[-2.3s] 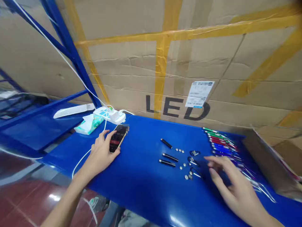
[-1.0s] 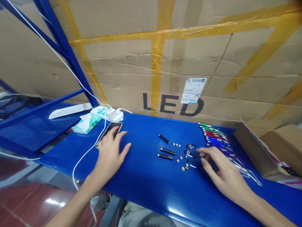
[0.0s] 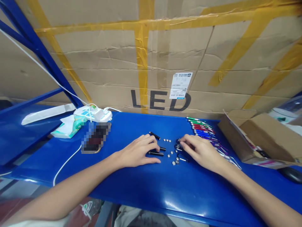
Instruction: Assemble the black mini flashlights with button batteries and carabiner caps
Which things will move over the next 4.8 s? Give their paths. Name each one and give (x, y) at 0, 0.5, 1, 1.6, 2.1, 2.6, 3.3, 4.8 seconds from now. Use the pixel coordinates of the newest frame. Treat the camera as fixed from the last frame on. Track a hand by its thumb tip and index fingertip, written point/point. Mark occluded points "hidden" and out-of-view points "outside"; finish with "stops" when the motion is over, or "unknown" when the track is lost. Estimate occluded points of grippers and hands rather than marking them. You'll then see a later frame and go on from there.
left hand: (161, 163)/(158, 153) (161, 154)/(162, 153) (161, 154)/(165, 150) (162, 160)/(164, 156) (161, 159)/(165, 156) (161, 156)/(164, 152) (162, 160)/(165, 157) (162, 153)/(166, 150)
right hand: (181, 143)/(181, 146) (173, 164)/(177, 163) (173, 162)/(173, 162) (177, 162)/(175, 160) (181, 160)/(182, 160) (180, 158)/(182, 157) (184, 162)/(186, 164) (177, 154)/(176, 156)

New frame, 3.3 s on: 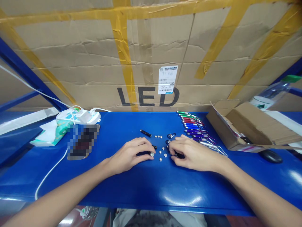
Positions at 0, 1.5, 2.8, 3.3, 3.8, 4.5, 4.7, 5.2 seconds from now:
black mini flashlight body: (148, 153) (151, 149) (149, 147) (150, 148) (150, 150) (151, 149) stops
left hand: (153, 158)/(156, 154) (151, 151)/(156, 148) (150, 151)/(152, 147) (152, 153)/(156, 148) (154, 155)/(157, 151) (153, 154)/(156, 150) (153, 153)/(156, 149) (152, 152)/(156, 147)
right hand: (174, 157)/(177, 159) (167, 150)/(167, 152) (163, 157)/(163, 160) (167, 145)/(167, 148) (161, 139)/(162, 143) (163, 145)/(163, 147) (163, 145)/(161, 145) (163, 144)/(162, 144)

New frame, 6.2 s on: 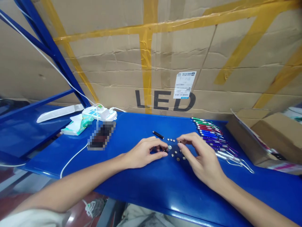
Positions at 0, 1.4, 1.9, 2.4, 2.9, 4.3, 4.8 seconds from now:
black mini flashlight body: (166, 148) (164, 155) (165, 154) (163, 157) (161, 149) (166, 152) (167, 153)
silver button battery: (178, 142) (170, 155) hidden hidden hidden hidden hidden
left hand: (168, 155)/(169, 149) (166, 159)/(169, 157) (165, 156)/(171, 153) (163, 158)/(168, 157) (163, 151)/(169, 148) (168, 158)/(169, 154) (169, 159)/(171, 155)
right hand: (180, 144)/(178, 142) (171, 158)/(169, 155) (179, 154)/(179, 155) (180, 155)/(177, 157) (179, 172)/(182, 176) (176, 150)/(173, 149) (175, 152)/(172, 148)

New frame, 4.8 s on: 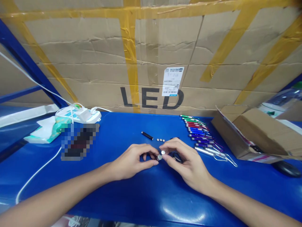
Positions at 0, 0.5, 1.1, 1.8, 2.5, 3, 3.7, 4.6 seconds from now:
black mini flashlight body: (157, 156) (156, 156) (156, 158) (153, 161) (152, 152) (154, 153) (155, 156) (157, 158)
silver button battery: hidden hidden hidden (169, 160) (161, 165) (164, 159) (159, 159) hidden
left hand: (158, 162)/(160, 158) (159, 164)/(160, 160) (158, 162)/(161, 158) (153, 162)/(158, 162) (152, 154)/(157, 152) (157, 159)/(158, 154) (160, 163)/(161, 159) (160, 164)/(160, 159)
right hand: (164, 155)/(161, 151) (163, 161)/(162, 161) (165, 163)/(161, 157) (170, 153)/(168, 155) (162, 167)/(158, 165) (167, 155)/(166, 157) (161, 160)/(161, 160) (163, 165)/(161, 163)

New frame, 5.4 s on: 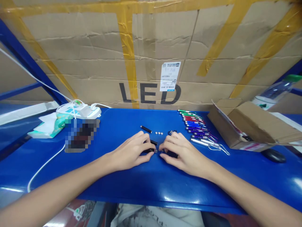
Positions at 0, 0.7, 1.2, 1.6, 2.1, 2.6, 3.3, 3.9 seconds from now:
silver button battery: hidden hidden (164, 145) (164, 139) (169, 138) (167, 138) (158, 148) hidden
left hand: (153, 153)/(156, 150) (155, 149)/(156, 145) (156, 152)/(157, 148) (157, 153)/(156, 148) stops
right hand: (161, 154)/(160, 152) (167, 151)/(165, 152) (166, 148)/(162, 148) (168, 141)/(163, 141) (170, 138)/(167, 136) (169, 139)/(166, 137) (163, 151)/(158, 149) (163, 153)/(155, 150)

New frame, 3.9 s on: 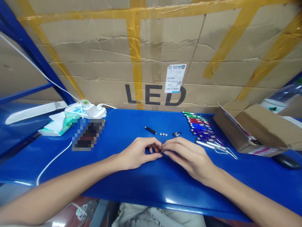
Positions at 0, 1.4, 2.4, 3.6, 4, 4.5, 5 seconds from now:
black mini flashlight body: (159, 150) (158, 142) (159, 148) (160, 146) (161, 148) (160, 147) (158, 146)
left hand: (163, 156)/(163, 152) (160, 149)/(161, 143) (162, 154)/(163, 150) (161, 152)/(162, 148) (162, 153)/(162, 150) (162, 153)/(162, 150) (161, 151)/(163, 143)
right hand: (169, 153)/(161, 150) (168, 151)/(168, 154) (168, 150)/(164, 150) (169, 147)/(169, 149) (170, 147)/(168, 148) (172, 144)/(169, 144) (170, 146)/(171, 149)

